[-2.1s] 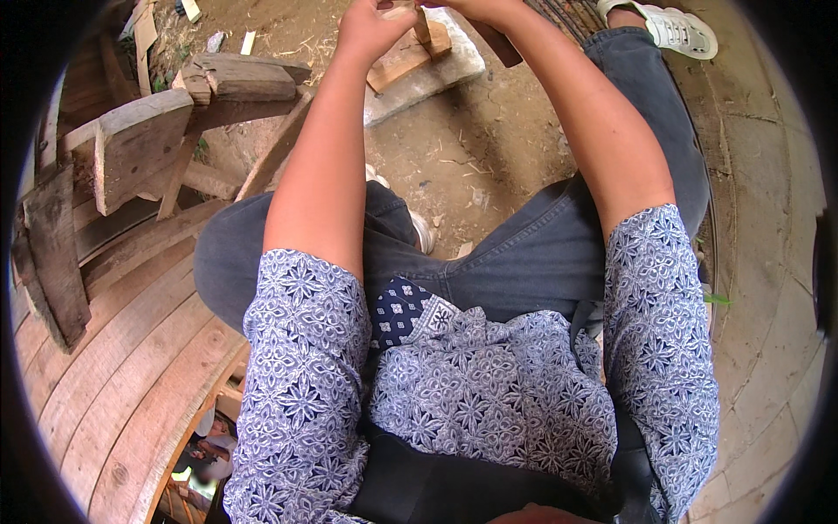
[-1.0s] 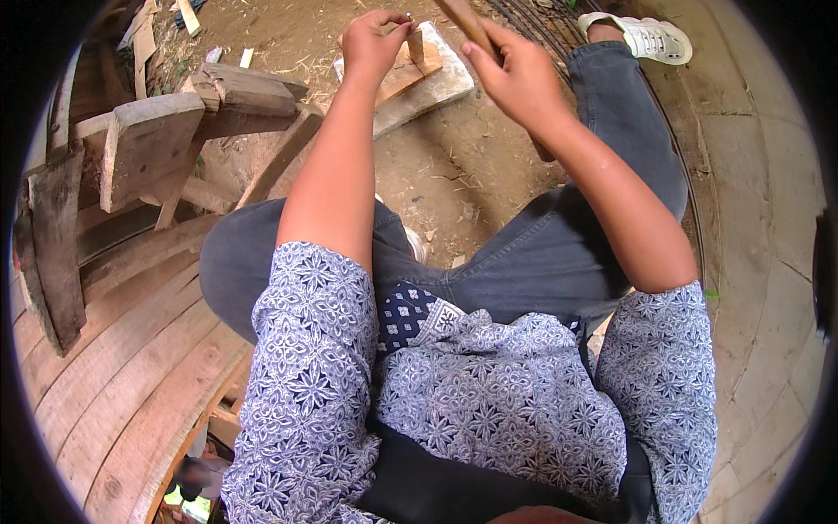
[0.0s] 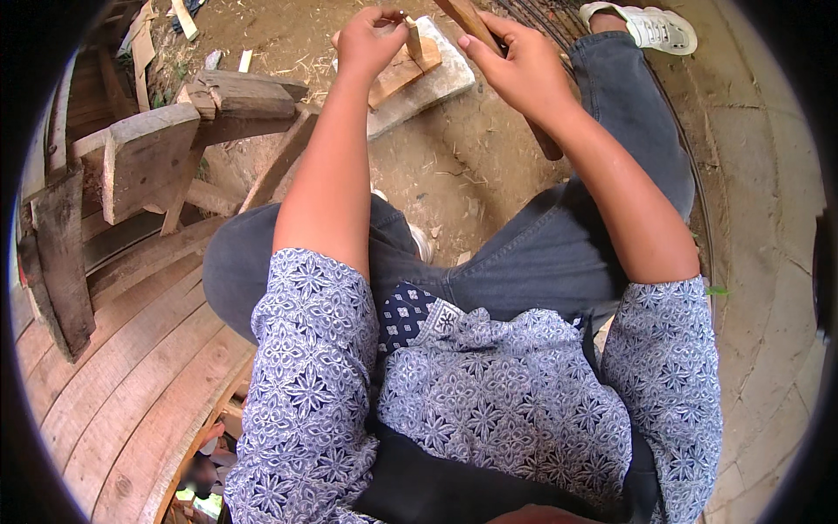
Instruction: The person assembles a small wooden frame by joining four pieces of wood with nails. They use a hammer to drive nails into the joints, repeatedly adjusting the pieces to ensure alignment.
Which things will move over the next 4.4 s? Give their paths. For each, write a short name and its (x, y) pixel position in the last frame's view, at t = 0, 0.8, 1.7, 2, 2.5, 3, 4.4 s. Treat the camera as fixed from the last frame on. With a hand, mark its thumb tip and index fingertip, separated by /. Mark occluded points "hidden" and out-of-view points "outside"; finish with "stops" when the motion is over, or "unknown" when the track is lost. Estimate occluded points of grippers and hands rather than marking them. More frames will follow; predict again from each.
wooden-handled claw hammer: (484, 42) (475, 49) (500, 27) (499, 27) (487, 35) (476, 40) (485, 39)
right hand: (464, 39)/(464, 17) (456, 51)/(459, 35) (462, 18)/outside (465, 22)/outside (466, 33)/(463, 10) (465, 48)/(468, 21) (469, 42)/(465, 18)

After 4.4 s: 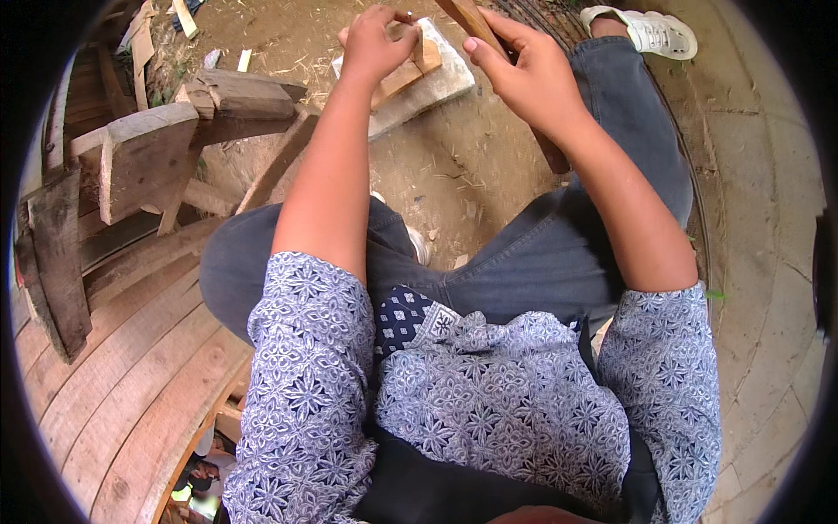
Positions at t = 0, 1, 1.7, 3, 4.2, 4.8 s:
wooden-handled claw hammer: (487, 42) (500, 45) (458, 50) (482, 19) (494, 34) (518, 82)
right hand: (472, 44)/(468, 20) (477, 34)/(467, 18) (447, 50)/(450, 19) (463, 27)/outside (468, 25)/outside (499, 11)/(491, 3)

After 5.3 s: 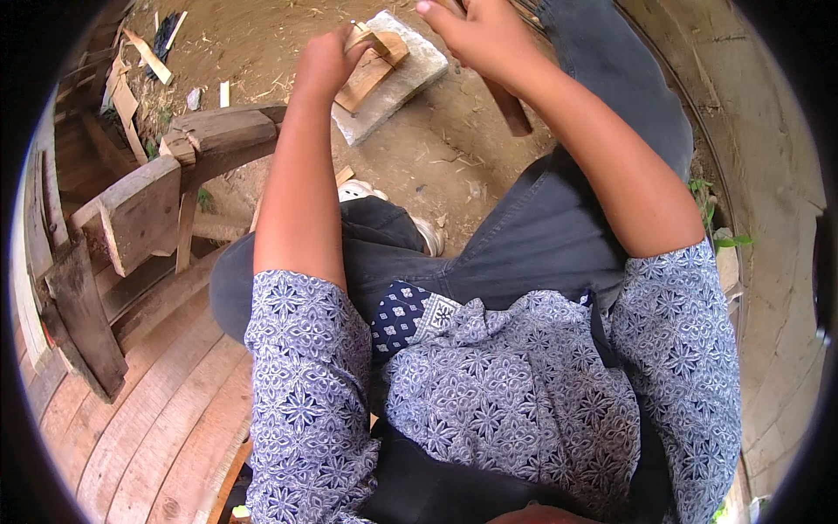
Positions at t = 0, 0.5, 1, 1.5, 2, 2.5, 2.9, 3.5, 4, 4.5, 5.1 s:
wooden-handled claw hammer: (469, 33) (400, 22) (411, 9) outside (413, 31) outside outside outside (465, 5) (423, 5) (410, 33)
left hand: (368, 46)/(349, 29) (378, 43)/(359, 31) (379, 43)/(362, 31) (378, 44)/(359, 31) (377, 44)/(361, 33) (375, 45)/(360, 38) (377, 47)/(363, 39) (375, 46)/(361, 39) (375, 45)/(352, 29) (375, 43)/(353, 40) (376, 37)/(365, 30)
right hand: (418, 5)/outside (385, 31)/(382, 5) (398, 26)/(394, 1) (385, 6)/outside (407, 33)/(402, 6) outside (380, 4)/outside (384, 19)/outside outside (398, 16)/outside (402, 33)/(403, 13)

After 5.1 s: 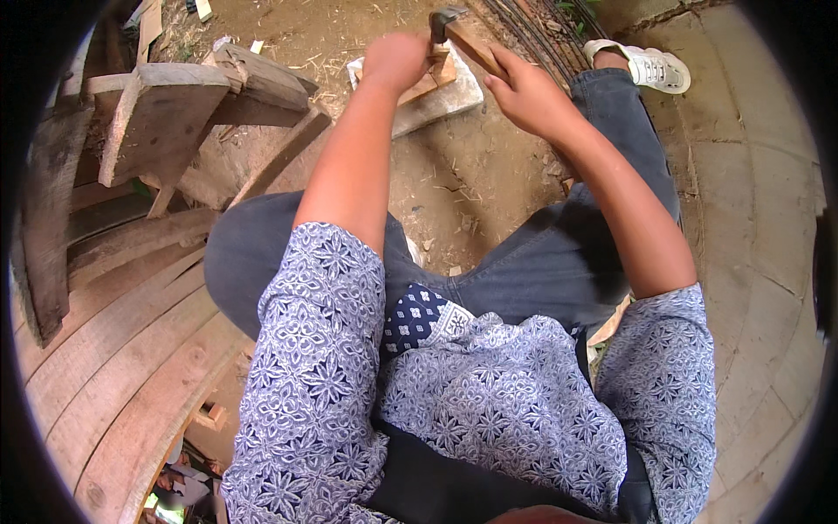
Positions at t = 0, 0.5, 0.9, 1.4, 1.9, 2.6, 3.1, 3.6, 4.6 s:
wooden-handled claw hammer: (491, 65) (537, 47) (498, 46) (507, 54) (514, 50) (501, 59) (519, 17) (510, 25) (503, 71)
right hand: (487, 63)/(490, 46) (509, 39)/(509, 5) (490, 56)/(491, 26) (501, 59)/(503, 27) (500, 58)/(502, 27) (497, 64)/(498, 45) (492, 41)/(495, 12) (498, 61)/(506, 28) (492, 78)/(497, 44)

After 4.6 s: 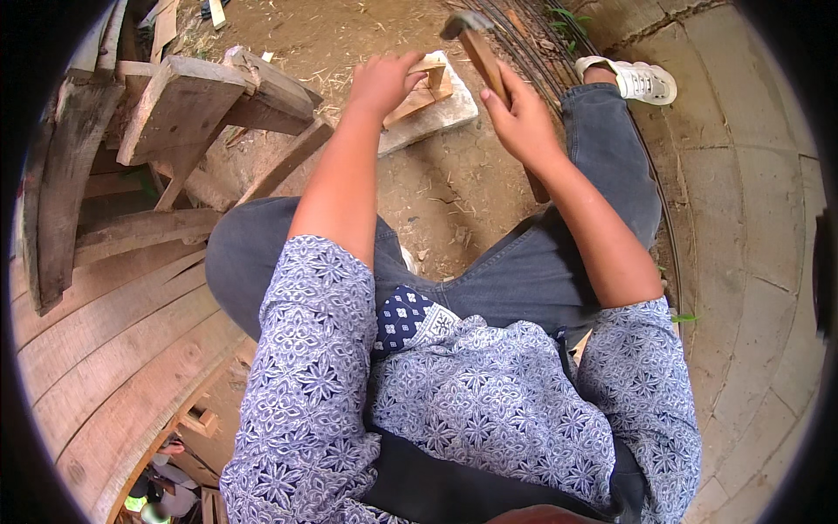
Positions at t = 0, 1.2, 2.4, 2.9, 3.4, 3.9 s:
wooden-handled claw hammer: (495, 85) (505, 89) (508, 77) (600, 62) (607, 68) (624, 81)
U-shaped wooden frame: (427, 75) (439, 72) (429, 51) (466, 30) (475, 35) (491, 35)
left hand: (422, 73)/(416, 55) (431, 75)/(421, 63) (425, 60)/(411, 46) outside outside/(454, 4) outside/(476, 5)
right hand: (485, 91)/(490, 60) (501, 89)/(507, 62) (492, 84)/(496, 88) (538, 69)/(561, 60) (548, 73)/(552, 53) (573, 72)/(573, 55)

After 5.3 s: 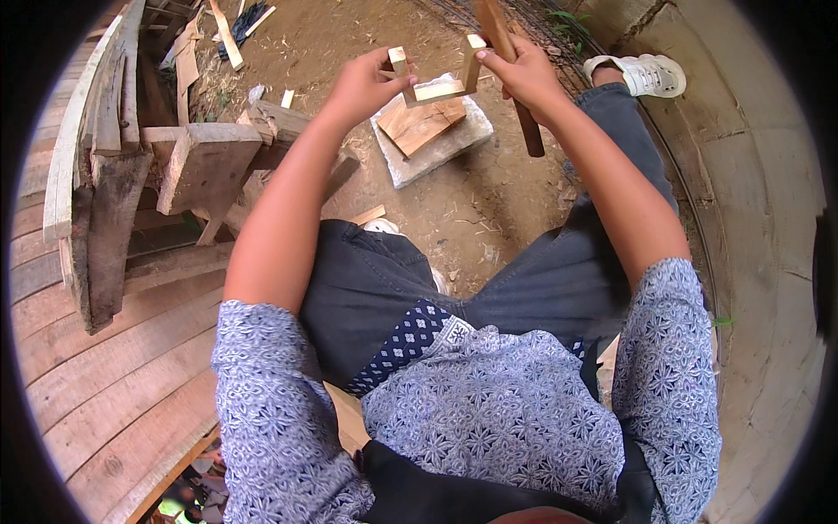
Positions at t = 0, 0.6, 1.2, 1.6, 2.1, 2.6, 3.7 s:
wooden-handled claw hammer: (505, 55) (466, 81) (476, 82) (471, 84) (474, 81) (480, 81) (475, 95)
U-shaped wooden frame: (437, 83) (424, 107) (425, 105) (425, 107) (425, 106) (436, 97) (425, 110)
left hand: (416, 79)/(406, 61) (409, 115)/(395, 102) (408, 113)/(387, 96) (409, 111)/(390, 103) (409, 110)/(390, 97) (200, 148)/(188, 127) (360, 227)/(356, 220)
right hand: (476, 54)/(479, 45) (450, 90)/(451, 79) (457, 87)/(456, 81) (451, 90)/(455, 84) (450, 85)/(457, 86) (453, 81)/(459, 83) (450, 93)/(460, 94)

